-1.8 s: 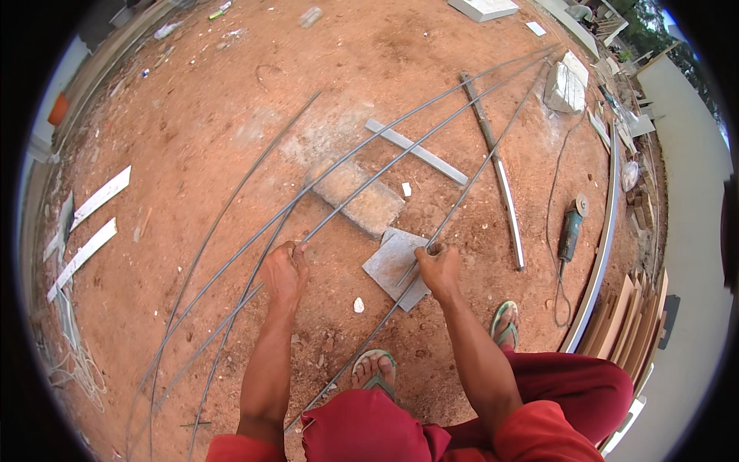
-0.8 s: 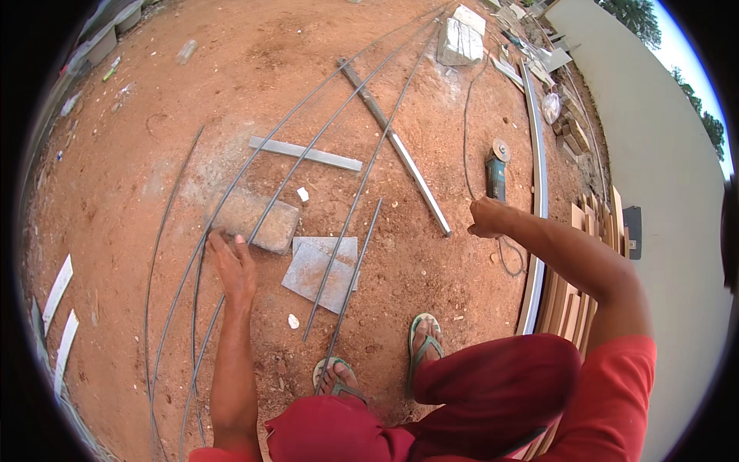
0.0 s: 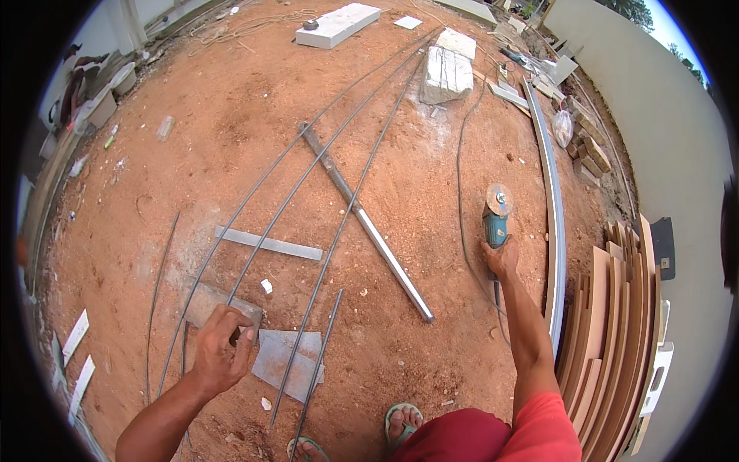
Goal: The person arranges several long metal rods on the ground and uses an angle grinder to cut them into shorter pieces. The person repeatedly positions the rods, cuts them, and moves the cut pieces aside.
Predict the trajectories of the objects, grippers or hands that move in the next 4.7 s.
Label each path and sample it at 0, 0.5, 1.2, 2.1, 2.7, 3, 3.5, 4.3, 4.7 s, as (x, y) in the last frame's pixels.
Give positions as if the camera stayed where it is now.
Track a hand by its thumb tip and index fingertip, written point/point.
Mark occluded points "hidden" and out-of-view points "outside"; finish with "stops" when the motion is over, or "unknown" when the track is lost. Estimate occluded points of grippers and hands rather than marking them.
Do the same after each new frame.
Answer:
teal angle grinder: (497, 225) (342, 243) (277, 340) (348, 332) (348, 315) (296, 284) (275, 276) stops
long thin steel rod: (230, 300) (230, 300) (230, 300) (230, 300) (230, 300) (230, 300) (202, 375) stops
left hand: (249, 330)/(250, 327) (315, 304)/(350, 266) (301, 398)/(324, 370) (368, 386)/(369, 373) (380, 358)/(350, 327) (357, 350)/(331, 326) (216, 346)/(218, 347) (222, 345)/(222, 345) (223, 345)/(223, 346)
right hand: (482, 244)/(502, 241) (323, 280)/(371, 254) (336, 308)/(295, 296) (399, 303)/(365, 296) (380, 285)/(348, 290) (302, 291)/(310, 283) (284, 294)/(297, 264) (280, 290)/(291, 261) (281, 288)/(293, 260)

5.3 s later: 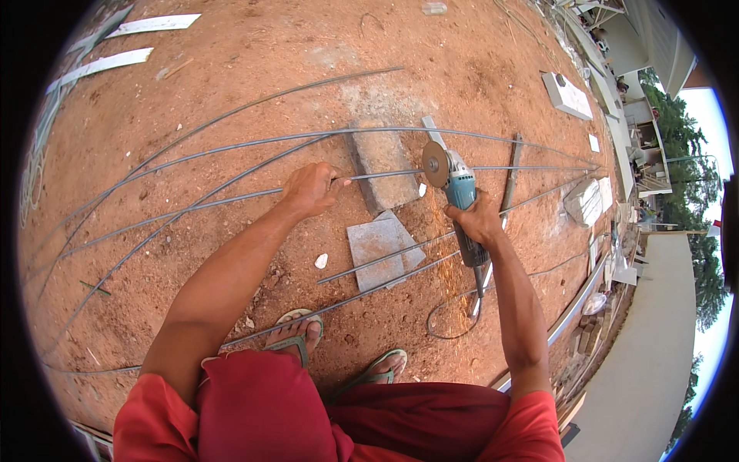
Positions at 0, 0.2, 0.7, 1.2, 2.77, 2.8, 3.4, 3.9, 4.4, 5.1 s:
teal angle grinder: (460, 195) (461, 195) (460, 196) (461, 196) (461, 198) (459, 196) (505, 235) (535, 309) (514, 316) (506, 314)
long thin steel rod: (312, 186) (313, 185) (314, 185) (314, 185) (313, 185) (311, 186) (310, 180) (306, 177) (292, 175) (295, 175)
left hand: (348, 184)/(336, 182) (348, 184)/(336, 183) (348, 184)/(336, 184) (347, 184)/(334, 185) (346, 185)/(337, 185) (346, 185)/(336, 185) (338, 180)/(326, 184) (335, 178)/(322, 182) (329, 173)/(306, 181) (330, 176)/(313, 180)
right hand: (450, 211)/(464, 204) (450, 212)/(464, 206) (452, 211)/(464, 206) (452, 213)/(465, 208) (450, 210)/(464, 207) (450, 210)/(464, 206) (482, 246)/(511, 228) (531, 300)/(524, 302) (508, 308)/(504, 311) (499, 308)/(495, 316)

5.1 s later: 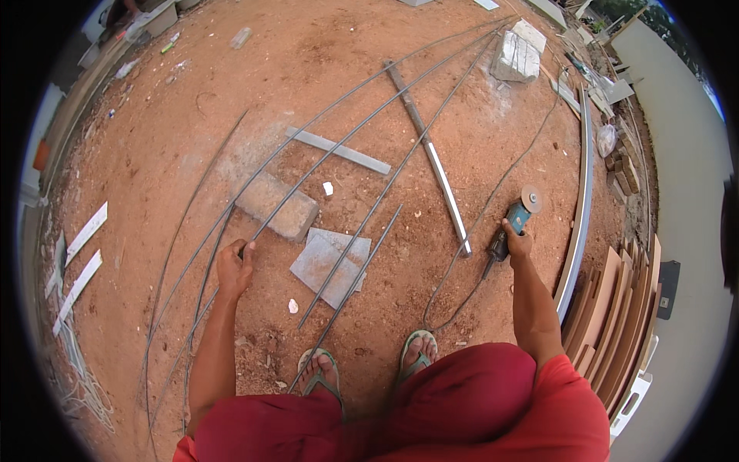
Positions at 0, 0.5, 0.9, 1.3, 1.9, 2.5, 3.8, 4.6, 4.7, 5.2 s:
long thin steel rod: (239, 258) (235, 266) (236, 265) (237, 266) (235, 267) (205, 258) (207, 251) (236, 267) (245, 266) (77, 227)
left hand: (252, 243)/(246, 254) (249, 250)/(244, 259) (246, 252)/(240, 265) (247, 251)/(241, 266) (248, 252)/(243, 263) (216, 237)/(210, 256) (210, 229)/(202, 257) (240, 251)/(237, 269) (251, 251)/(246, 266) (79, 205)/(74, 205)
right hand: (505, 220)/(510, 229) (505, 228)/(515, 242) (501, 230)/(515, 244) (501, 232)/(514, 245) (456, 183)/(473, 187) (313, 131)/(318, 120) (313, 123)/(318, 116) (335, 156)/(337, 147) (343, 159)/(342, 149) (214, 20)/(231, 11)

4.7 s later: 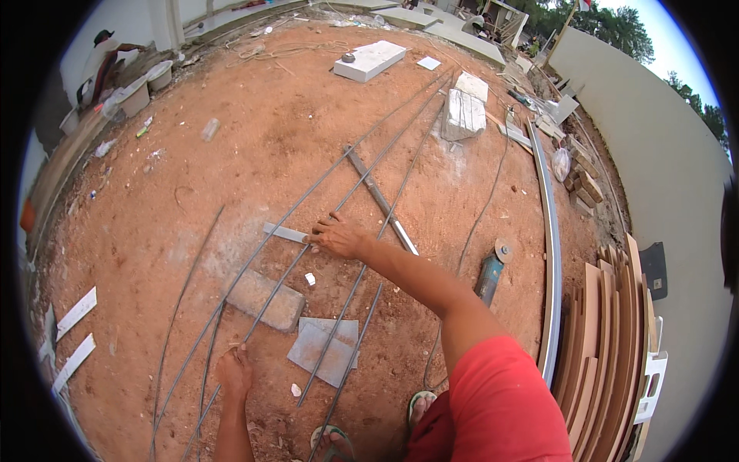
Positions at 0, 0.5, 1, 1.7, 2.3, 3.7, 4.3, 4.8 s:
long thin steel rod: (237, 358) (74, 319) (225, 358) (59, 329) (227, 367) (221, 351) (240, 364) (240, 364)
cut length of steel rod: hidden hidden hidden hidden (374, 164) (163, 421) (157, 441) (162, 393)
left hand: (242, 344)/(239, 358) (74, 297)/(67, 295) (229, 348)/(224, 353) (59, 306)/(59, 307) (232, 354)/(228, 357) (208, 302)/(235, 307) (129, 445)/(135, 453) (121, 457)/(126, 453)
right hand: (313, 249)/(311, 240) (184, 124)/(199, 115) (314, 244)/(305, 231) (183, 102)/(201, 93) (308, 250)/(302, 238) outside/(143, 451) (328, 238)/(305, 215) (211, 315)/(210, 306)

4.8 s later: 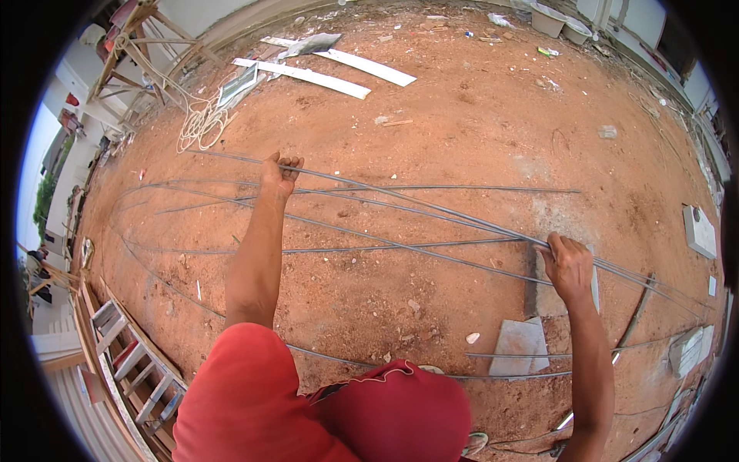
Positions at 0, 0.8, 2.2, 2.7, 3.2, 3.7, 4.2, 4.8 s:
long thin steel rod: (433, 254) (433, 254) (436, 222) (449, 236) (442, 149) stops
cut length of steel rod: (387, 192) (508, 156) stops
long curved steel rod: (577, 252) (577, 252) (593, 255) (601, 250) (627, 251) (596, 254) (590, 258) (590, 258)
left hand: (277, 154)/(287, 160) (411, 190)/(411, 187) (482, 233)/(467, 235) (473, 247)/(465, 247) (470, 190)/(465, 165) (460, 336)/(461, 330) (437, 374)/(438, 368) (429, 341)/(421, 339)
right hand: (541, 249)/(552, 247) (487, 311)/(489, 304) (599, 271)/(592, 276) (613, 249)/(604, 243) (638, 246)/(631, 243) (605, 249)/(596, 249) (532, 376)/(538, 371) (534, 376)/(535, 372)

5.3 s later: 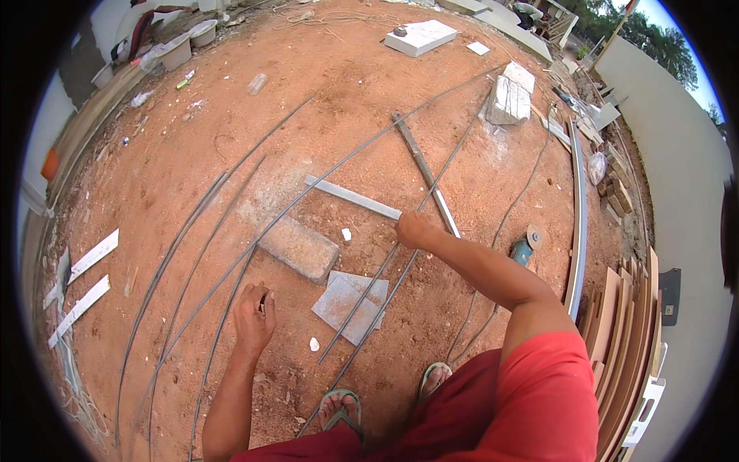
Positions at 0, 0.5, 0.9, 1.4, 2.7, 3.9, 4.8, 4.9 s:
shorter thin steel rod: (433, 188) (429, 157) (410, 146) (379, 151) (379, 151) (379, 151) (464, 142) (464, 144)
left hand: (267, 297)/(263, 299) (223, 295)/(224, 301) (362, 398)/(355, 398) (375, 414)/(371, 410) outside (389, 47)/(382, 55) (502, 29)/(501, 30) (500, 31)/(498, 31)
right hand: (386, 235)/(401, 232) (407, 174)/(413, 185) (385, 147)/(392, 163) (378, 167)/(384, 170) (554, 429)/(550, 438) (585, 191)/(586, 211) (499, 69)/(500, 74) (500, 71)/(501, 76)

